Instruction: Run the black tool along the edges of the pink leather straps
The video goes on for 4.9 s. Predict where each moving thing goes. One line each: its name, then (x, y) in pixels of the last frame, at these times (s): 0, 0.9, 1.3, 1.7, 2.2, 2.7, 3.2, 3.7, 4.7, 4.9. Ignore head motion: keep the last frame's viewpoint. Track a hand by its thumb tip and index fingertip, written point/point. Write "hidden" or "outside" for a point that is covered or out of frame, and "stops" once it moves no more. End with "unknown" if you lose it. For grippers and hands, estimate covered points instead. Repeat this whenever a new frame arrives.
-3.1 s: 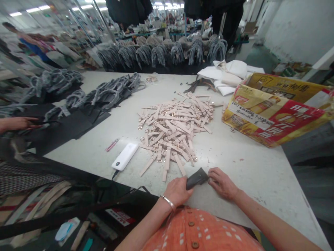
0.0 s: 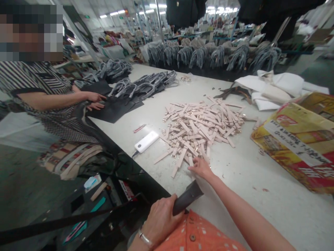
black nozzle tool with hose: (187, 198) (191, 195) (194, 193) (193, 192) (197, 192) (199, 192) (205, 192) (206, 192) (199, 185) (193, 190)
pink leather strap with buckle: (192, 165) (210, 192) (212, 194) (212, 194) (214, 194) (216, 195) (220, 194) (220, 195) (215, 190) (213, 195)
left hand: (181, 212)/(177, 207) (185, 206)/(181, 204) (187, 203)/(184, 199) (187, 202)/(183, 196) (191, 201)/(186, 198) (192, 203)/(188, 197) (198, 201)/(193, 195) (199, 204)/(194, 198) (194, 197)/(189, 193) (186, 202)/(182, 198)
right hand: (191, 164)/(192, 162) (213, 198)/(209, 189) (212, 196)/(209, 191) (210, 194)/(209, 192) (215, 196)/(212, 192) (219, 198)/(215, 193) (219, 198)/(215, 193) (219, 197)/(216, 193) (218, 194)/(217, 194) (216, 197)/(214, 198)

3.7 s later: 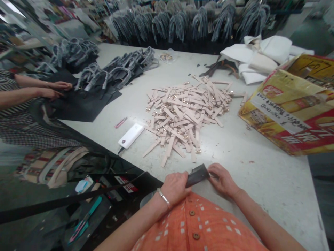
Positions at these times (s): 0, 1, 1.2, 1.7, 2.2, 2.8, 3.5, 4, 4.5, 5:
black nozzle tool with hose: (196, 176) (190, 170) (184, 176) (184, 181) (185, 181) (180, 174) (186, 172) (194, 185) (196, 171) (195, 173)
pink leather strap with buckle: (211, 174) (205, 172) (203, 178) (205, 179) (205, 178) (202, 177) (203, 177) (206, 176) (206, 177) (209, 176)
left hand: (190, 188)/(185, 182) (185, 182)/(180, 179) (178, 188)/(174, 185) (178, 192)/(174, 189) (178, 192)/(174, 188) (176, 185)/(173, 182) (180, 182)/(177, 179) (187, 198)/(184, 189) (188, 181)/(184, 177) (187, 183)/(184, 178)
right hand: (209, 177)/(207, 174) (209, 174)/(208, 174) (207, 178)/(205, 178) (202, 179)/(200, 178) (203, 175)/(203, 178) (205, 173)/(205, 176) (208, 172)/(204, 173) (211, 178)/(204, 168) (212, 176)/(206, 163) (211, 177)/(205, 163)

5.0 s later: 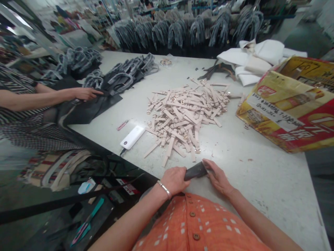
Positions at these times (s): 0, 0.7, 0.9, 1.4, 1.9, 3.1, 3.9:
black nozzle tool with hose: (195, 172) (194, 169) (186, 170) (185, 175) (185, 175) (177, 178) (179, 176)
pink leather strap with buckle: (207, 173) (205, 174) (204, 174) (207, 174) (205, 175) (259, 137) (259, 137)
pink leather strap with buckle: (193, 151) (193, 151) (193, 151) (193, 151) (193, 151) (204, 164) (194, 185)
left hand: (187, 181)/(183, 177) (188, 179)/(184, 176) (181, 181)/(178, 178) (179, 185)/(177, 182) (179, 185)/(177, 181) (172, 191)/(169, 188) (174, 189)/(171, 187)
right hand: (210, 175)/(204, 162) (209, 175)/(203, 162) (209, 175)/(204, 162) (211, 178)/(208, 174) (202, 177)/(202, 173) (215, 169)/(216, 171) (199, 185)/(195, 183)

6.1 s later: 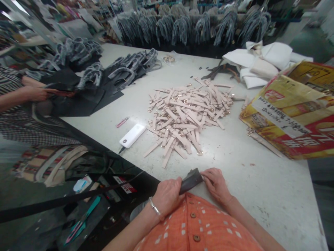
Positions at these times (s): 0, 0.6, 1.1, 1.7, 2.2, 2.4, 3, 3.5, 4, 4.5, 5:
black nozzle tool with hose: (190, 181) (193, 182) (195, 180) (198, 184) (181, 176) (181, 179) (185, 183) (186, 182) (181, 180) (185, 174) (191, 182)
left hand: (184, 192)/(180, 187) (184, 196)/(183, 188) (186, 191)/(183, 184) (188, 196)/(187, 187) (175, 188)/(171, 182) (173, 190)/(170, 185) (177, 194)/(175, 188) (178, 191)/(175, 185) (174, 189)/(171, 185) (179, 185)/(176, 181) (184, 193)/(181, 187)
right hand: (205, 178)/(201, 175) (206, 178)/(203, 177) (209, 177)/(207, 166) (210, 178)/(207, 166) (205, 177)/(204, 175) (206, 177)/(203, 177) (203, 182)/(202, 180) (203, 182)/(201, 178) (204, 182)/(201, 178) (204, 181)/(200, 178) (205, 182)/(202, 166)

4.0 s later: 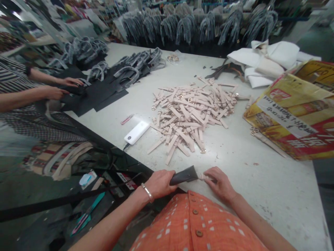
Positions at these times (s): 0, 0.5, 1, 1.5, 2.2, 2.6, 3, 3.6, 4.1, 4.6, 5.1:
black nozzle tool with hose: (184, 176) (188, 171) (194, 179) (194, 177) (199, 177) (197, 178) (197, 178) (198, 177) (194, 168) (179, 167) (181, 170)
pink leather strap with buckle: (206, 178) (205, 177) (211, 177) (210, 177) (213, 177) (211, 178) (214, 177) (213, 178) (209, 175) (251, 149) (258, 151)
left hand: (177, 185)/(174, 181) (182, 181)/(178, 178) (187, 189)/(183, 184) (188, 186)/(184, 181) (194, 186)/(191, 180) (191, 188)/(189, 181) unknown
right hand: (206, 179)/(204, 176) (206, 179)/(203, 176) (207, 179)/(205, 164) (209, 181)/(205, 169) (211, 181)/(207, 175) (211, 181)/(207, 177) (212, 181)/(207, 176) (212, 181)/(208, 176) (212, 177)/(210, 172) (244, 150)/(248, 143) (202, 147)/(202, 141)

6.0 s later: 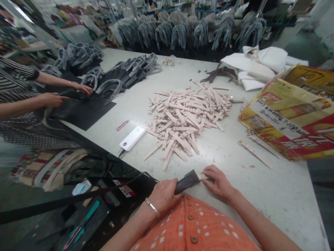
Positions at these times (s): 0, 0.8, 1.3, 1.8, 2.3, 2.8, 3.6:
black nozzle tool with hose: (186, 182) (198, 180) (187, 182) (194, 175) (183, 182) (193, 178) (190, 181)
left hand: (179, 192)/(177, 189) (191, 191)/(188, 185) (181, 191)/(177, 188) (188, 184)/(185, 181) (176, 194)/(173, 190) (186, 188)/(182, 183) (183, 192)/(179, 185)

